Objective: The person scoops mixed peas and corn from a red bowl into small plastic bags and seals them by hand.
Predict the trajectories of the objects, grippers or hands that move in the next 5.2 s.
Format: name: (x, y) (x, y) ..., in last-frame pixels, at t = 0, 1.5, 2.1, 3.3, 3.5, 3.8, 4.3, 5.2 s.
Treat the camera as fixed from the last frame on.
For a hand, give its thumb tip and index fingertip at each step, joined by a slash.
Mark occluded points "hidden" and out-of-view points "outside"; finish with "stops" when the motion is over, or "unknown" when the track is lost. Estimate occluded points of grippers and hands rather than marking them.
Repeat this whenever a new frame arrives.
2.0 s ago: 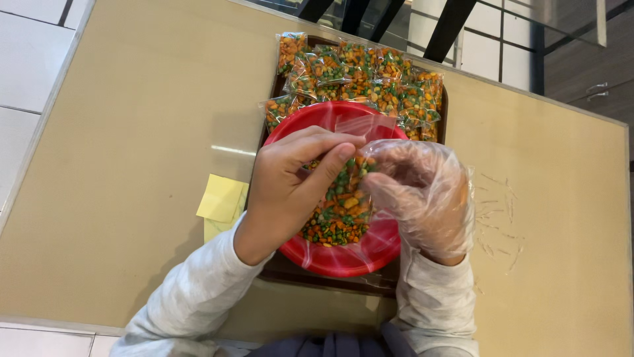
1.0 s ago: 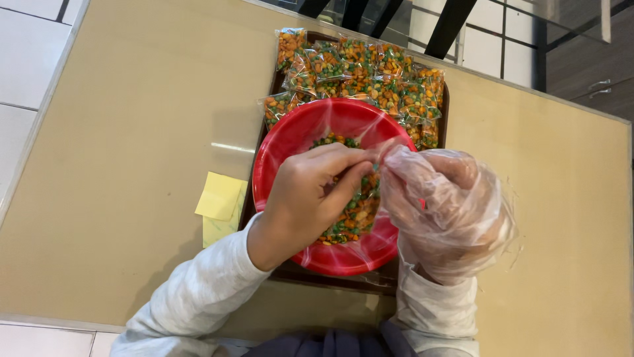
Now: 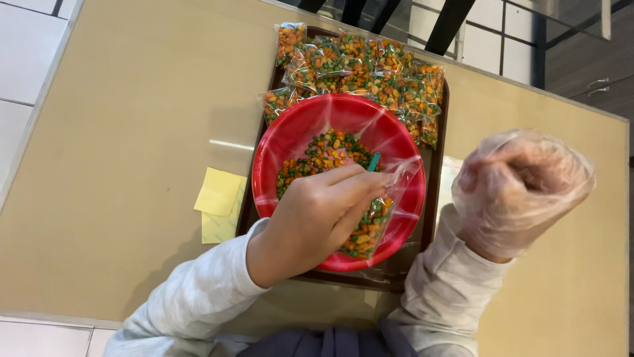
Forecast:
filled clear bag of peas and corn: (369, 220) (368, 221) (371, 226) (368, 216) (368, 215) (366, 214) (364, 219) (287, 226)
left hand: (377, 193)/(387, 181) (365, 197)/(388, 175) (370, 197)/(395, 182) (365, 194)/(385, 170) (364, 191)/(388, 167) (361, 192)/(386, 167) (359, 194)/(383, 171) (276, 196)/(291, 183)
right hand: (484, 144)/(480, 164) (401, 194)/(434, 182) (440, 188)/(431, 177) (472, 152)/(467, 136) (506, 157)/(507, 171) (477, 176)/(523, 117) (506, 169)/(557, 114) (361, 186)/(363, 177)

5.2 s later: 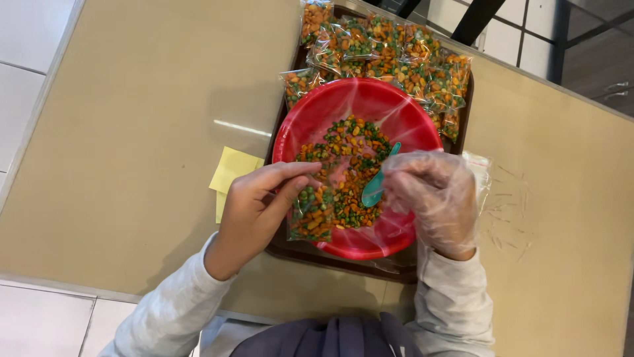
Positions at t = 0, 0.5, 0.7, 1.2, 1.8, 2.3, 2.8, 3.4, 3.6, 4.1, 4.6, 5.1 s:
filled clear bag of peas and corn: (313, 210) (325, 209) (337, 215) (377, 241) (404, 245) (408, 245) (404, 246) stops
left hand: (304, 179)/(319, 167) (307, 186)/(320, 176) (322, 192)/(335, 181) (370, 223)/(381, 210) (407, 226)/(414, 222) (412, 223)/(417, 222) (404, 219)/(408, 221) (393, 223)/(402, 226) (390, 224)/(396, 228) (392, 221)/(402, 221) (396, 221)/(402, 220) (393, 221)/(403, 226)
right hand: (388, 174)/(391, 166) (471, 218)/(495, 195) (451, 231)/(485, 194) (428, 252)/(432, 241) (414, 237)/(419, 237) (418, 228)/(426, 229) (413, 232)/(424, 231) (405, 240)/(418, 238) (409, 243)/(417, 242) (413, 239)/(423, 230) (407, 235)/(419, 230) (409, 243)/(420, 242)

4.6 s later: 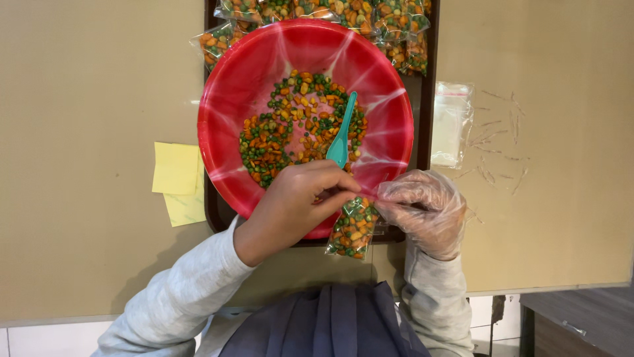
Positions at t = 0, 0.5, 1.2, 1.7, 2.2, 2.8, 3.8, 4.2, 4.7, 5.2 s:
filled clear bag of peas and corn: (354, 227) (350, 229) (353, 229) (352, 229) (354, 225) (387, 206) outside outside stops
left hand: (353, 192)/(359, 191) (349, 194)/(359, 198) (348, 194)/(352, 206) (343, 190)/(349, 208) (371, 226)/(365, 169) (390, 225)/(381, 165) outside (403, 165)/(416, 143) (471, 249)/(454, 210) (468, 221)/(469, 220)
right hand: (371, 204)/(383, 196) (376, 212)/(388, 208) (372, 213)/(382, 214) (369, 208)/(382, 218) (368, 222)/(391, 222) (386, 227)/(394, 201) (442, 182)/(446, 176) (535, 186)/(492, 145) (569, 239)/(538, 183) (530, 243)/(499, 191)

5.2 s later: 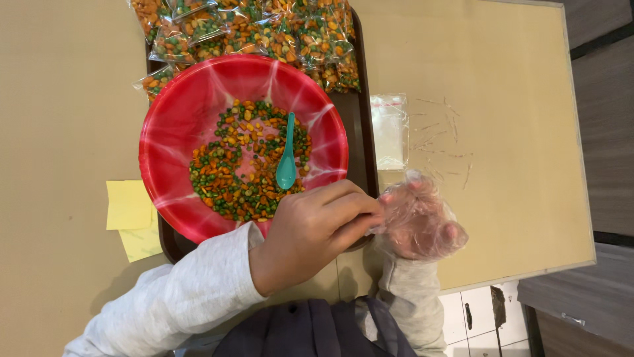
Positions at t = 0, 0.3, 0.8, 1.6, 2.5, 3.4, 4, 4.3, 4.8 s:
pack of empty clear bags: (389, 132) (389, 132) (389, 132) (453, 122) (388, 196) (376, 178) (384, 184) (386, 191) (380, 185)
left hand: (377, 212)/(378, 212) (355, 238)/(345, 237) (178, 304)/(182, 297) (404, 211)/(399, 202) (375, 189)/(388, 189) (367, 182)/(378, 177) (378, 191)/(391, 193) (379, 196)/(395, 198) (368, 193)/(381, 194)
right hand: (450, 228)/(414, 184) (459, 188)/(443, 164) (395, 150)/(409, 147) (447, 141)/(459, 146) (408, 205)/(403, 189) (412, 157)/(431, 161) (405, 189)/(407, 181) (398, 194)/(410, 189) (393, 181)/(417, 171)

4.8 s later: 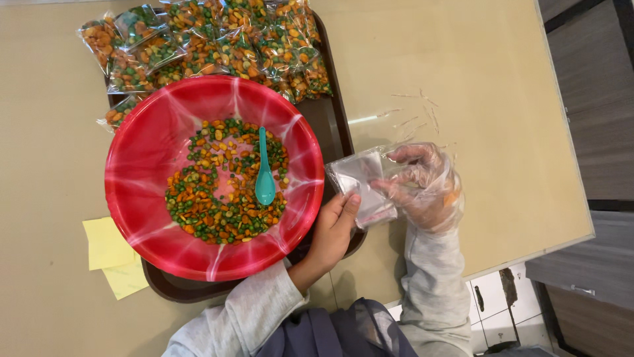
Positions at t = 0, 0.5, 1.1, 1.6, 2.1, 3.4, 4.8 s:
pack of empty clear bags: (361, 188) (362, 190) (356, 171) (373, 167) (352, 156) stops
single empty clear bag: hidden (380, 184) (453, 145) (438, 175) (298, 233) (215, 212) (253, 203)
left hand: (352, 197)/(365, 197) (356, 198)/(370, 198) (367, 206)/(350, 170) (383, 263)/(373, 202) (265, 257)/(268, 274) (202, 217)/(192, 206) (165, 239)/(205, 178)
right hand: (371, 186)/(394, 172) (385, 181)/(398, 177) (450, 142)/(459, 154) (437, 174)/(414, 193) (310, 218)/(313, 217) (241, 251)/(243, 197) (317, 200)/(316, 191)

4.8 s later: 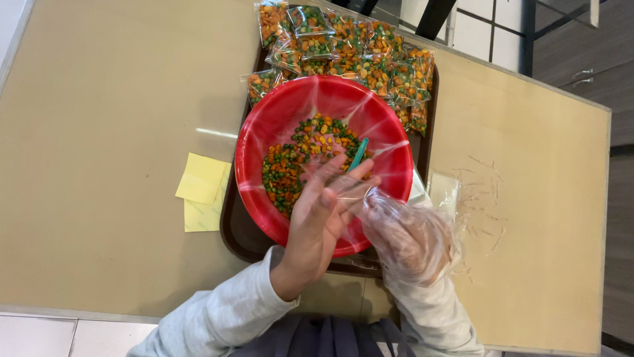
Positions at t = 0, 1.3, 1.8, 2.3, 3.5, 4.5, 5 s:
teal plastic spoon: (358, 156) (349, 180) (336, 216) (344, 172) (362, 193) (362, 189) (358, 199)
single empty clear bag: (349, 195) (269, 177) (266, 171) (266, 170) (282, 167) (304, 161) (304, 156)
left hand: (329, 192)/(347, 158) (253, 149)/(241, 142) (254, 145)/(244, 138) (256, 143)/(250, 133) (270, 141)/(266, 133) (291, 132)/(285, 124) (286, 130)/(280, 120)
right hand: (380, 217)/(387, 208) (378, 156)/(365, 133) (366, 199)/(348, 190) (350, 181)/(352, 183) (403, 190)/(388, 179) (383, 181)/(386, 181) (387, 214)/(379, 206)

